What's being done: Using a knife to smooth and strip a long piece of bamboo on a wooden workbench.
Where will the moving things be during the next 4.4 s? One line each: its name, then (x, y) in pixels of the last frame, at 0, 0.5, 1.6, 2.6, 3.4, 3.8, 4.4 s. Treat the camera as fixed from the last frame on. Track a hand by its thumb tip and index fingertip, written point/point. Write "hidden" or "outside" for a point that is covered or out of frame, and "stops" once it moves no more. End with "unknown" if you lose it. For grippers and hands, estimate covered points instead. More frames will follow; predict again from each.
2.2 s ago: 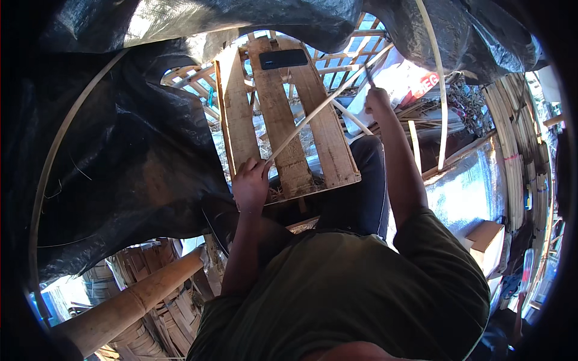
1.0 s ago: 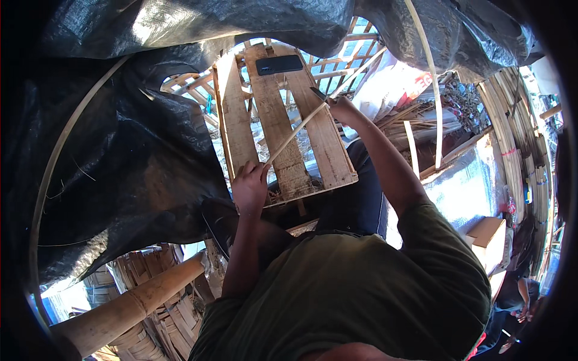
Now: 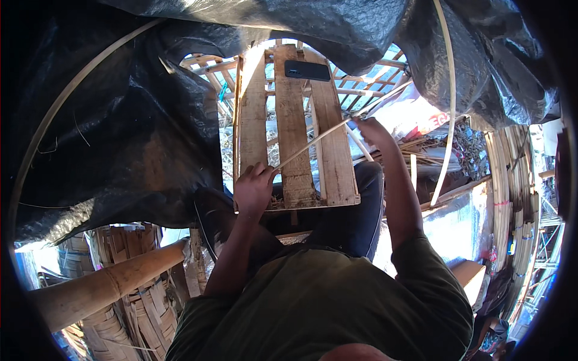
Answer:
knife with pink handle: (358, 124) (350, 124) (350, 126) (363, 133) (355, 130) (393, 107) (349, 135)
right hand: (357, 114)/(358, 130) (356, 127)/(353, 133) (351, 123)/(351, 133) (369, 125)/(367, 132) (361, 127)/(360, 136) (382, 117)/(381, 125) (350, 135)/(347, 146)

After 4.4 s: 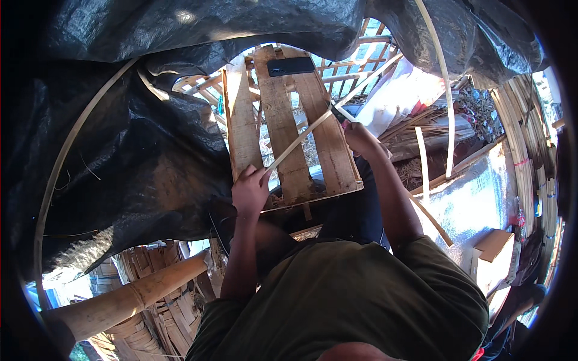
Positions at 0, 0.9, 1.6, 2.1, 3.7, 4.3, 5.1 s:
long bamboo strip: (329, 113) (330, 114) (310, 127) (313, 114) (306, 111) (317, 102) (320, 105)
knife with pink handle: (343, 121) (341, 123) (312, 131) (350, 95) (324, 109) (319, 110) (321, 100)
left hand: (269, 173)/(264, 173) (263, 189)/(257, 187) (249, 217)/(246, 218) (251, 190)/(247, 189) (261, 178)/(256, 175) (265, 172)/(261, 166) (268, 162)/(264, 163)
right hand: (344, 121)/(343, 132) (340, 123)/(340, 134) (316, 129)/(321, 141) (355, 91)/(355, 101) (334, 102)/(344, 111) (321, 110)/(325, 118) (327, 114)/(327, 112)

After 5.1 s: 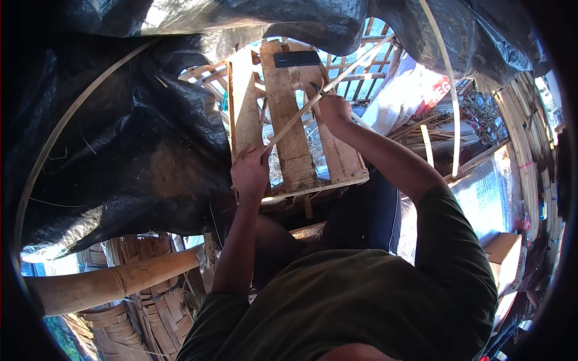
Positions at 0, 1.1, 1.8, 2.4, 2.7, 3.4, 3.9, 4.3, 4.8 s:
knife with pink handle: (323, 95) (322, 90) (343, 70) (323, 98) (366, 72) (326, 100) (319, 105) (348, 84) (335, 89)
right hand: (329, 108)/(329, 106) (328, 101)/(331, 98) (335, 73)/(337, 77) (326, 97)/(330, 103) (351, 74)/(349, 83) (328, 95)/(331, 103) (324, 98)/(327, 109) (332, 92)/(334, 101) (330, 92)/(332, 103)

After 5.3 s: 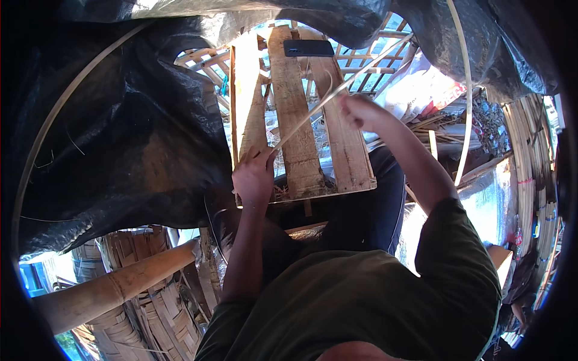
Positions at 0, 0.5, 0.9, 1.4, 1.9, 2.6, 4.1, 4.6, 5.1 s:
long bamboo strip: (337, 90) (332, 91) (328, 94) (330, 93) (323, 106) (325, 103) (329, 99) stops
knife with pink handle: (343, 98) (326, 115) (335, 109) (317, 123) (328, 119) (318, 126) (325, 116) (336, 118) (356, 89)
left hand: (274, 152)/(268, 153) (276, 153)/(270, 153) (276, 153)/(271, 152) (276, 153)/(271, 152) (267, 168)/(262, 167) (271, 166)/(268, 164) (273, 160)/(272, 153) (280, 160)/(279, 156) (280, 160)/(278, 155)
right hand: (339, 95)/(341, 105) (331, 107)/(335, 119) (327, 112)/(329, 125) (314, 121)/(322, 135) (326, 114)/(328, 125) (325, 119)/(331, 129) (326, 113)/(329, 125) (337, 116)/(337, 127) (342, 103)/(343, 114)

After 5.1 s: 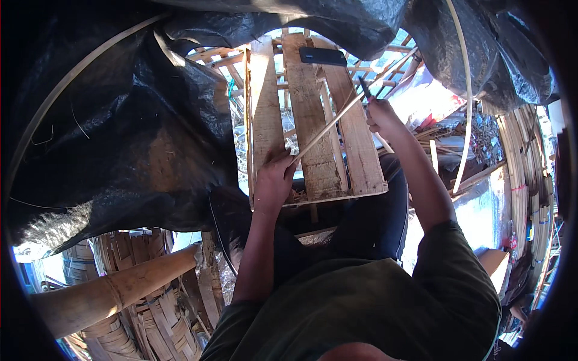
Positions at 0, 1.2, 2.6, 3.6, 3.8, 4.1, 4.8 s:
knife with pink handle: (369, 97) (328, 141) (339, 130) (332, 135) (314, 153) (338, 129) (324, 133)
right hand: (355, 110)/(356, 120) (335, 137)/(337, 148) (337, 129)/(335, 145) (322, 145)/(317, 158) (320, 144)/(317, 160) (326, 140)/(322, 157) (314, 141)/(318, 149)

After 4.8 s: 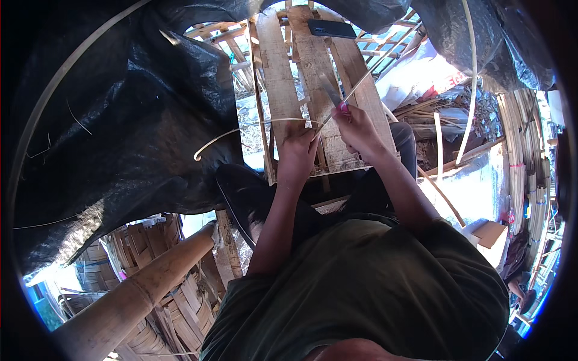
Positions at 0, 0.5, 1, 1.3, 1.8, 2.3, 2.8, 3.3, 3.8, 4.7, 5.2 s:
long bamboo strip: (362, 79) (367, 76) (370, 72) (374, 71) (358, 70) (367, 70) (361, 69) (359, 72) stops
knife with pink handle: (340, 106) (329, 107) (356, 94) (421, 85) (387, 79) (353, 71) (369, 64) (376, 69) (360, 69) (352, 72) (365, 69)
left hand: (317, 137)/(315, 136) (315, 135)/(313, 133) (312, 136)/(309, 137) (312, 137)/(309, 138) (278, 147)/(280, 139) (299, 127)/(293, 120) (313, 114)/(303, 116) stops
right hand: (331, 113)/(334, 121) (318, 116)/(322, 123) (343, 106)/(345, 114) (408, 87)/(405, 90) (387, 82)/(387, 69) (351, 71)/(351, 70) (365, 68)/(369, 68) (370, 62)/(371, 78) (361, 64)/(366, 79) (354, 62)/(361, 81) (355, 62)/(355, 75)

